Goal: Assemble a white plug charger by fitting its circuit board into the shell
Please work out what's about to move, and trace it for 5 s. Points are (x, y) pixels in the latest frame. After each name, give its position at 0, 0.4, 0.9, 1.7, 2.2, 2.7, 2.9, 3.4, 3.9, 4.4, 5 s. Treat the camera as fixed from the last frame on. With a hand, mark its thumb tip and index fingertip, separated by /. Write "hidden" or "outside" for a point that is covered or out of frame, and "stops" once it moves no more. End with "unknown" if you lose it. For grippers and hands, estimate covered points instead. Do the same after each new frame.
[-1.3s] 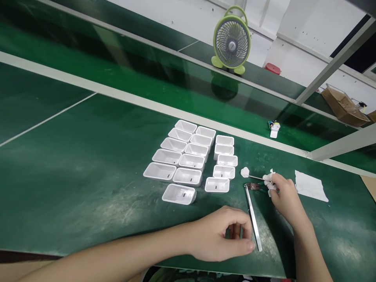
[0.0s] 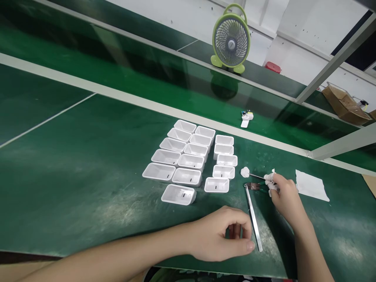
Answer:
metal tweezers: (265, 179) (269, 178) (266, 181) (268, 183) (293, 169) (272, 177) (274, 175) (272, 177) (273, 176) (275, 176) (273, 171)
left hand: (256, 250)/(246, 251) (255, 251)/(247, 252) (256, 248)/(247, 249) (256, 246)/(246, 248) (256, 252)/(247, 252) (256, 254)/(246, 253) (255, 253)/(247, 255) (255, 256)/(246, 257) (255, 255)/(247, 257) (256, 254)/(247, 257) (255, 260)/(246, 261)
right hand: (275, 188)/(268, 184) (276, 188)/(267, 183) (278, 190)/(269, 187) (276, 188)/(269, 183) (288, 176)/(278, 172) (263, 175)/(261, 173) (265, 175)/(263, 175) (266, 178)/(262, 178) (266, 177)/(263, 175) (270, 177)/(269, 175) (268, 170)/(268, 175)

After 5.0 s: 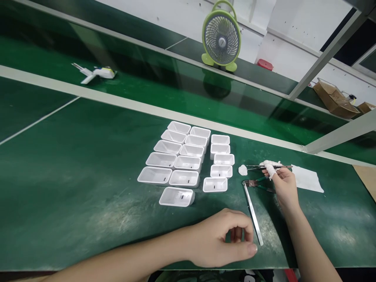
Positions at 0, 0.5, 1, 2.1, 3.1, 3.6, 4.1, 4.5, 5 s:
metal tweezers: (270, 167) (272, 167) (268, 166) (264, 173) (361, 175) (339, 183) (356, 178) (345, 180) (346, 180)
small white wad: (243, 170) (243, 170) (243, 170) (239, 178) (327, 155) (314, 172) (334, 163) (328, 168) (332, 169)
white tissue sheet: (307, 179) (307, 179) (307, 179) (307, 179) (307, 179) (307, 179) (307, 179) (307, 179) (299, 167)
left hand: (256, 253)/(248, 255) (256, 252)/(248, 255) (258, 254)/(248, 257) (257, 250)/(249, 251) (254, 235)/(243, 244) (255, 234)/(242, 241) (285, 206)/(280, 210) (299, 172)/(294, 166) (298, 158)/(292, 154)
right hand: (265, 166)/(265, 171) (265, 167)/(264, 171) (263, 167)/(265, 174) (258, 172)/(256, 176) (354, 168)/(345, 171) (340, 179)/(335, 182) (357, 174)/(351, 174) (344, 175)/(339, 177) (345, 175)/(340, 179)

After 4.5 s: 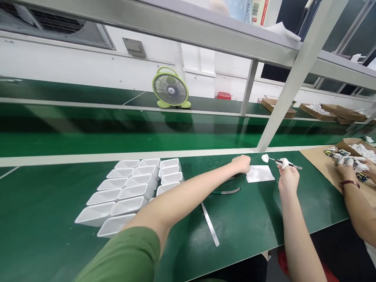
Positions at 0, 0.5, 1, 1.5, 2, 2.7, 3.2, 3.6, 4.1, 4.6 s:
metal tweezers: (286, 164) (285, 163) (285, 164) (267, 163) (228, 166) (229, 167) (229, 168) (227, 170) (225, 170) (221, 174)
small white wad: (265, 158) (265, 158) (264, 160) (242, 165) (204, 172) (197, 173) stops
white tissue sheet: (260, 174) (250, 166) (223, 162) (211, 170) (211, 170) (211, 170) (211, 170) (211, 170) (211, 170) (207, 175)
left hand: (251, 170)/(248, 167) (246, 159)/(242, 157) (218, 153)/(214, 151) (195, 184)/(197, 186) (208, 231)/(201, 240) (206, 225)/(201, 234) (205, 226)/(202, 235) (204, 209)/(206, 195) (210, 206)/(210, 190) (208, 207)/(209, 194)
right hand: (284, 160)/(281, 162) (283, 160)/(281, 164) (282, 159)/(283, 165) (262, 162)/(263, 165) (226, 169)/(227, 173) (228, 171)/(227, 173) (227, 171)/(227, 175) (224, 174)/(223, 178) (222, 174)/(222, 178) (219, 176)/(218, 179)

